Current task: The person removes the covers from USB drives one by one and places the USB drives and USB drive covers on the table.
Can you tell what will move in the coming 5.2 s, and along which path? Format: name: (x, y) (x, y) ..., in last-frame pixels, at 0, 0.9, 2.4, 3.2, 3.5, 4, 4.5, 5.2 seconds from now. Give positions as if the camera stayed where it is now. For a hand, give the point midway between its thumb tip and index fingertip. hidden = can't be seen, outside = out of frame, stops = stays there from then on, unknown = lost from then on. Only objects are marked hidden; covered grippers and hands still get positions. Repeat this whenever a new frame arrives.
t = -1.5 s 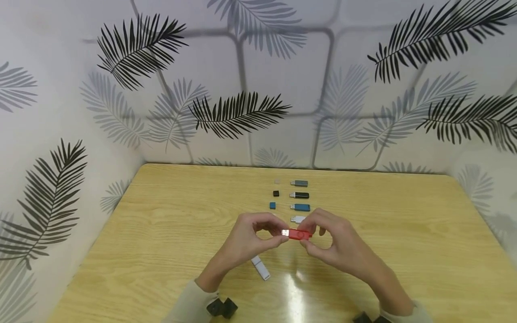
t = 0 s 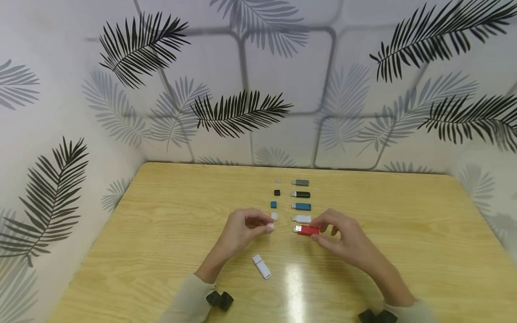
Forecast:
red USB drive: (308, 230) (307, 236) (305, 243) stops
clear USB cap: (270, 226) (269, 236) stops
white USB drive: (263, 268) (263, 268) (263, 268) (263, 268) (263, 268) (263, 268) (266, 267) (273, 254)
left hand: (273, 221) (270, 230) (272, 232) (270, 230) (268, 234) (262, 248) (262, 254) (266, 248)
right hand: (309, 227) (307, 234) (305, 238) (305, 234) (303, 233) (299, 231) (291, 236) (280, 245)

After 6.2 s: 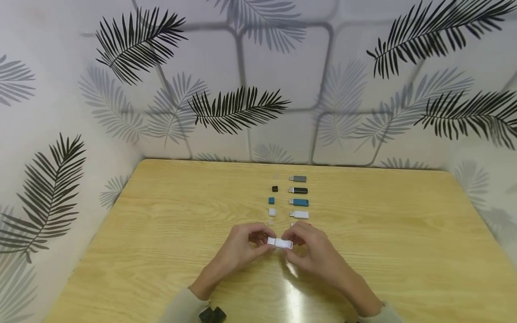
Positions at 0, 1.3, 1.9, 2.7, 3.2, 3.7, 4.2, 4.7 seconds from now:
white USB drive: (283, 244) (289, 243) (290, 243) (289, 242) (289, 242) (316, 229) (315, 227) (309, 230)
white USB cap: (271, 241) (277, 242) (277, 242) (276, 241) (276, 241) (251, 224) (259, 224) (262, 230)
left hand: (275, 236) (280, 236) (280, 236) (278, 236) (278, 235) (260, 221) (264, 221) (266, 225)
right hand: (284, 239) (290, 238) (290, 239) (289, 239) (289, 238) (312, 227) (317, 225) (311, 227)

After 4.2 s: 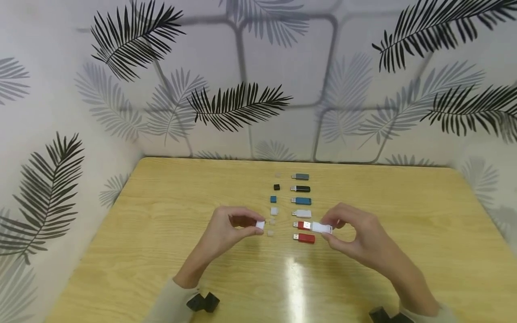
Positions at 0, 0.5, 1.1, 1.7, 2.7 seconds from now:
white USB drive: (318, 227) (312, 230) (306, 233) (307, 243) hidden
white USB cap: (260, 224) (264, 230) (268, 234) (268, 243) hidden
left hand: (266, 221) (268, 225) (270, 229) (270, 238) unknown
right hand: (320, 225) (313, 227) (308, 229) (308, 240) unknown

